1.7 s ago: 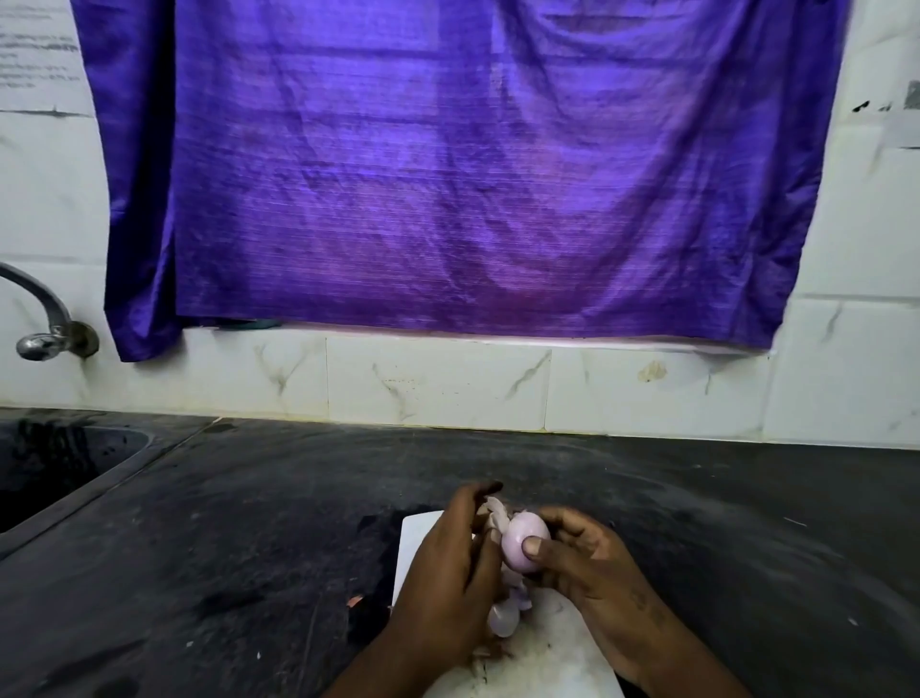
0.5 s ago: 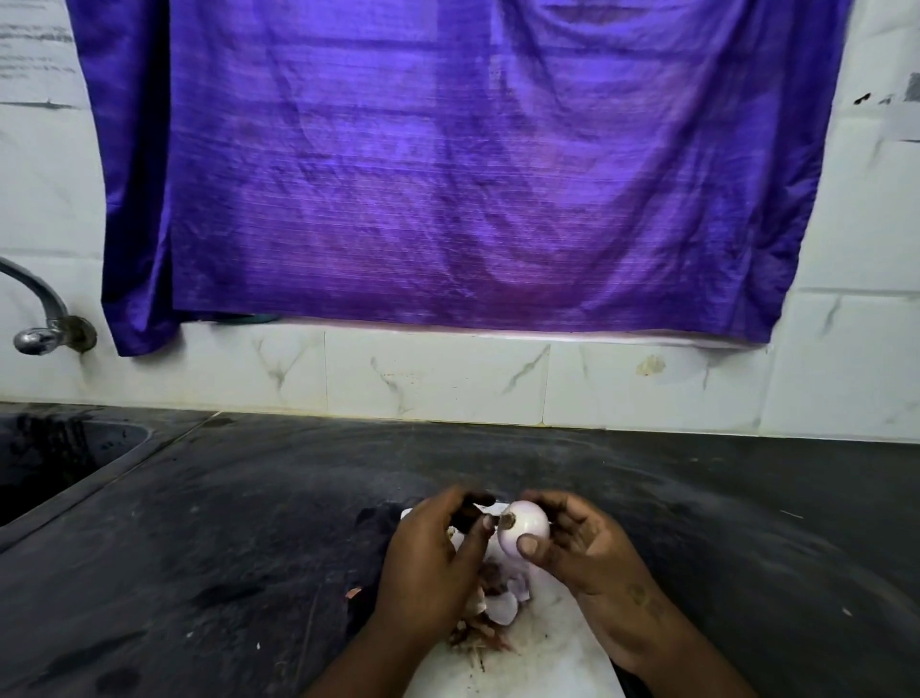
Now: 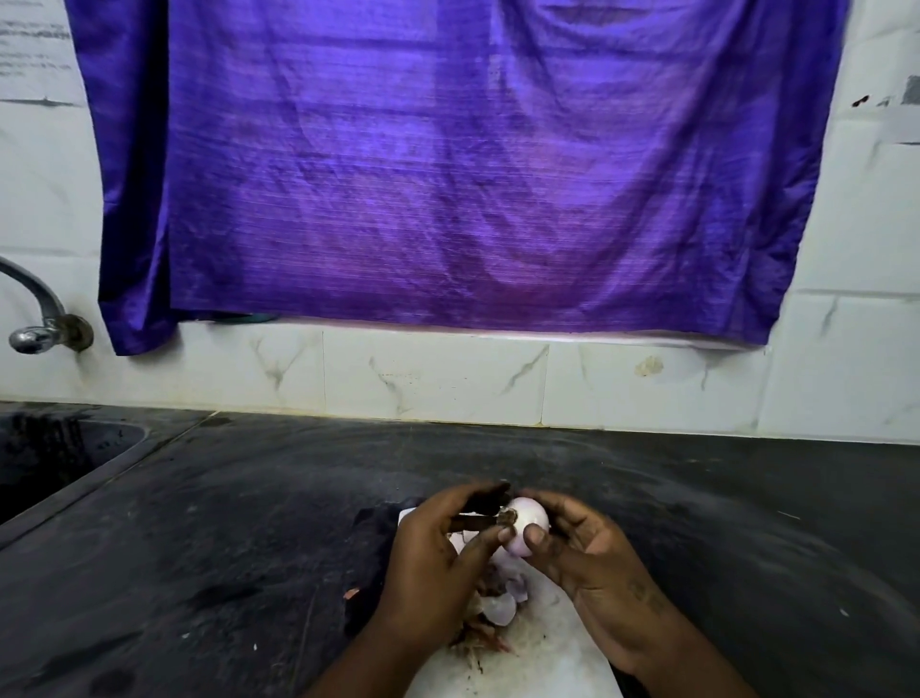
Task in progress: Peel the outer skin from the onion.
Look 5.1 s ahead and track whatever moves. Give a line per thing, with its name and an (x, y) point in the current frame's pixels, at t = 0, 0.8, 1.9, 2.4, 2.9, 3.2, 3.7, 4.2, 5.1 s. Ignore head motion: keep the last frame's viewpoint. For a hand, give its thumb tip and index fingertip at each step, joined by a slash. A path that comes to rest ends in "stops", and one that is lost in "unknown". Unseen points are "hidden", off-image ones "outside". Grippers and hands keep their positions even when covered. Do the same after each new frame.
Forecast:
small red onion: (525, 525) (520, 529) (521, 528) (533, 529) (529, 533) (525, 541) (519, 543) (508, 539) (508, 531)
left hand: (499, 524)/(502, 485) (486, 527)/(499, 495) (488, 527)/(491, 494) (482, 520)/(494, 489) (487, 518)/(497, 493) (501, 537)/(503, 475) (489, 526)/(488, 459) (482, 527)/(479, 452) (484, 525)/(483, 472)
right hand: (521, 542)/(514, 497) (500, 559)/(514, 506) (501, 564)/(516, 506) (515, 562)/(529, 516) (501, 574)/(538, 479) (499, 576)/(526, 482) (492, 578)/(499, 513) (493, 568)/(492, 509) (502, 558)/(489, 502)

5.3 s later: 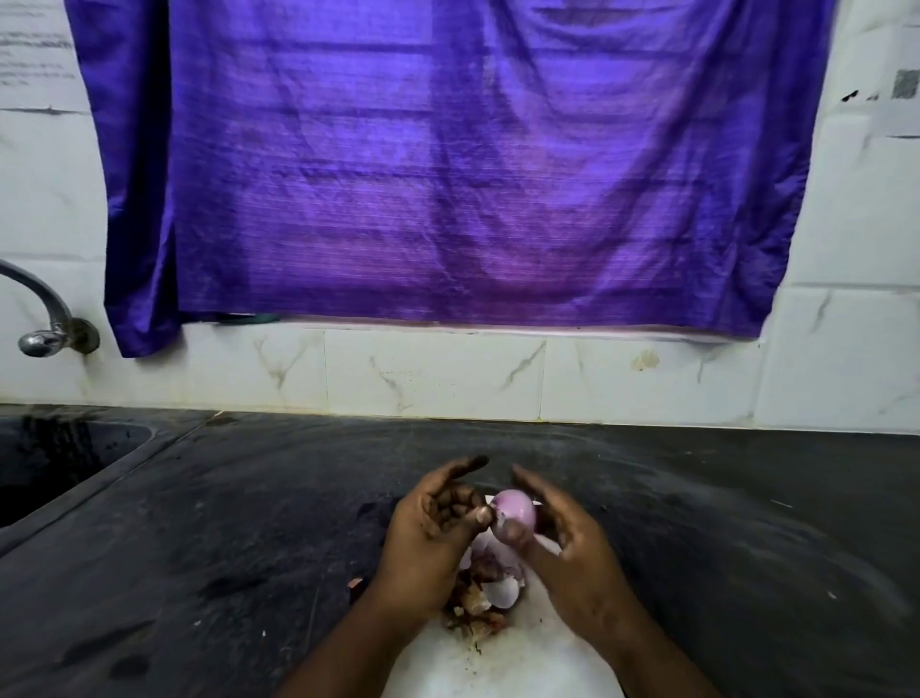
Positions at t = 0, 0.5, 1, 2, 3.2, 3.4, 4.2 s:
small red onion: (512, 514) (516, 528) (519, 526) (529, 513) (542, 512) (537, 517) (549, 497)
left hand: (485, 512)/(484, 459) (488, 516)/(487, 452) (487, 524)/(484, 449) (484, 513)/(476, 439) (496, 522)/(502, 461) (506, 521)/(507, 465) (508, 541)/(494, 461)
right hand: (497, 523)/(510, 473) (531, 507)/(501, 503) (515, 526)/(506, 500) (536, 501)/(520, 489) (555, 493)/(527, 498) (548, 501)/(520, 499) (536, 496)/(542, 483)

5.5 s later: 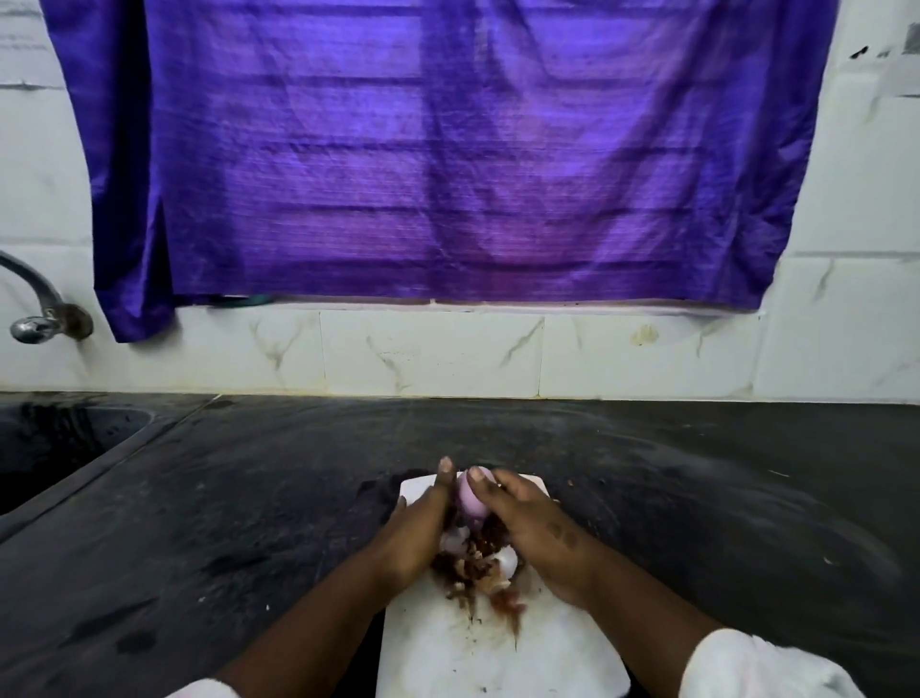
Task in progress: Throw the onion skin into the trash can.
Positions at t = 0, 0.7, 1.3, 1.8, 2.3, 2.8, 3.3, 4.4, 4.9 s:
small red onion: (476, 492) (556, 520) (497, 467) (480, 477) (489, 488) (455, 516) outside outside (490, 441)
pile of onion skins: (479, 558) (482, 571) (482, 564) (488, 557) (432, 562) (351, 571) outside hidden hidden
left hand: (451, 446)/(486, 500) (438, 466)/(459, 487) (458, 542)/(431, 527) (410, 463)/(420, 473) (465, 469)/(520, 482) (331, 516)/(399, 496) outside outside (352, 529)/(409, 514)
right hand: (470, 467)/(458, 484) (576, 484)/(541, 491) (501, 442)/(475, 467) (480, 441)/(464, 492) (558, 553)/(572, 499) (495, 488)/(389, 488) outside outside (489, 413)/(465, 450)

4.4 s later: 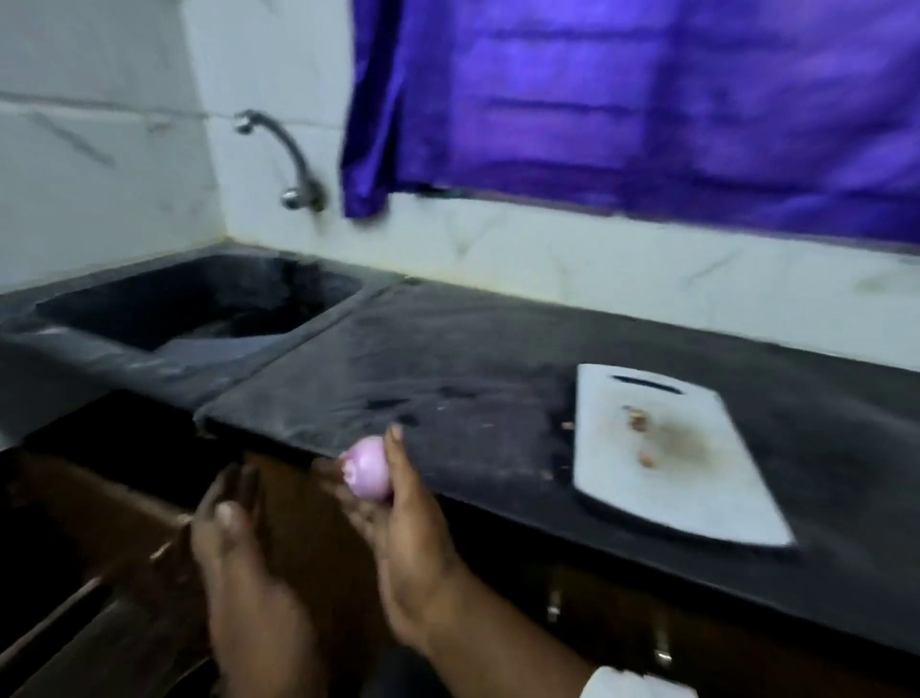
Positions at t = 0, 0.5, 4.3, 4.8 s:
small red onion: (368, 468) (710, 345) (700, 394) (678, 416)
left hand: (233, 494)/(265, 457) (601, 376)/(624, 386) (664, 406)/(684, 363) (624, 425)/(661, 385)
right hand: (364, 440)/(327, 469) (721, 317)/(677, 349) (633, 307)/(640, 293) (693, 445)/(701, 416)

